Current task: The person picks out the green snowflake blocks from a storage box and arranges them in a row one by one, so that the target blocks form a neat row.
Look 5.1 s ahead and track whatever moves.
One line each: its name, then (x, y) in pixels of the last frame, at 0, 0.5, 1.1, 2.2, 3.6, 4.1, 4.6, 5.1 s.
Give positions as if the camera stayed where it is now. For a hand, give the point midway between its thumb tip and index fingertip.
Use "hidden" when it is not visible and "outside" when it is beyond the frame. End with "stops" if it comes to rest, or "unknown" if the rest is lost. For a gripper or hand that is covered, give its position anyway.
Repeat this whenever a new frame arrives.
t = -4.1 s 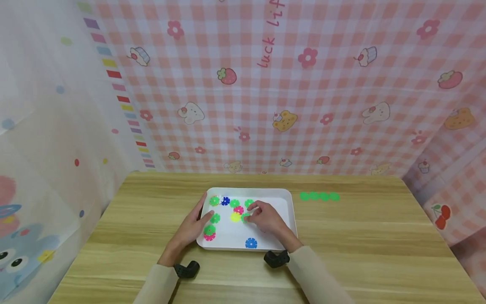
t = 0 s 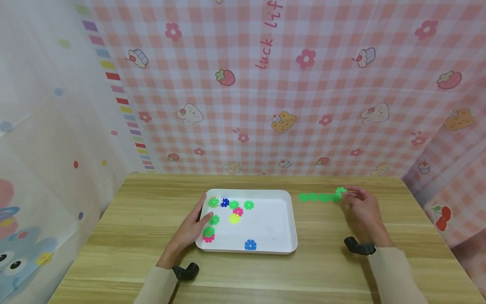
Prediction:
right hand: (338, 189) (343, 191) (341, 193) (342, 195) (293, 178) (264, 184) (249, 199) (249, 201)

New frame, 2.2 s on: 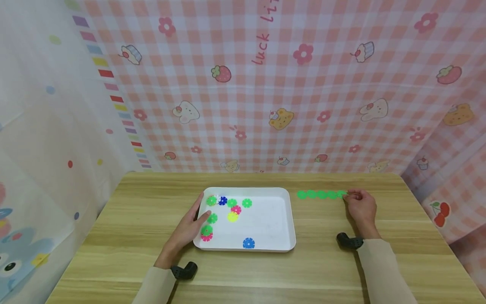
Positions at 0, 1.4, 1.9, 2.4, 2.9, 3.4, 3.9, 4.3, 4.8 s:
right hand: (341, 192) (291, 175) (262, 182) (247, 198) (247, 200) (247, 201) stops

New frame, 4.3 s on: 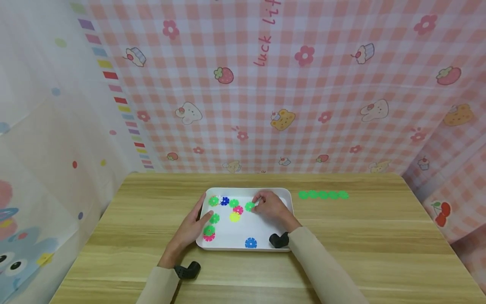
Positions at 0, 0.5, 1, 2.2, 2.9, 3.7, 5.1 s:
green snowflake block: (250, 207) (250, 207) (250, 207) (266, 198) (308, 190) (355, 196) (354, 199)
right hand: (251, 204) (251, 204) (252, 203) (268, 193) (309, 187) (353, 192) (354, 197)

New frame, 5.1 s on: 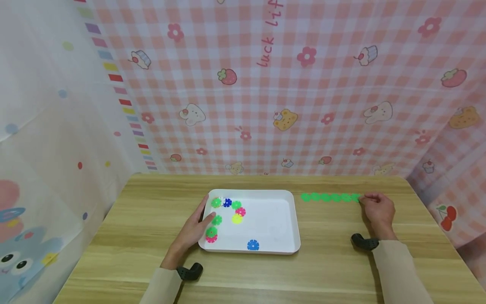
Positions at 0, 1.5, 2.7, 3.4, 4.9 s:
right hand: (356, 196) (261, 192) (235, 201) (236, 206) (237, 206)

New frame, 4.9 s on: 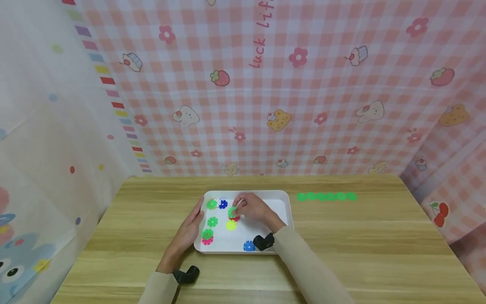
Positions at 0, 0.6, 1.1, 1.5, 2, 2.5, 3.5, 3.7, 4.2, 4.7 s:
green snowflake block: (232, 212) (242, 204) (259, 199) (278, 192) (311, 182) (347, 185) (361, 193) stops
right hand: (233, 208) (242, 200) (257, 195) (276, 189) (309, 179) (343, 182) (357, 190) (357, 190) stops

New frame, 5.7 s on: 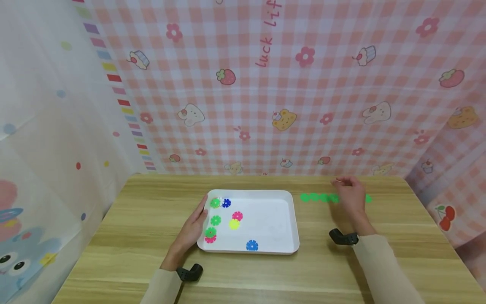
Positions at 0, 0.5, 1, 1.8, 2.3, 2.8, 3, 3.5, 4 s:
right hand: (329, 179) (289, 180) (241, 204) (212, 227) (211, 229) (211, 231) (212, 230) stops

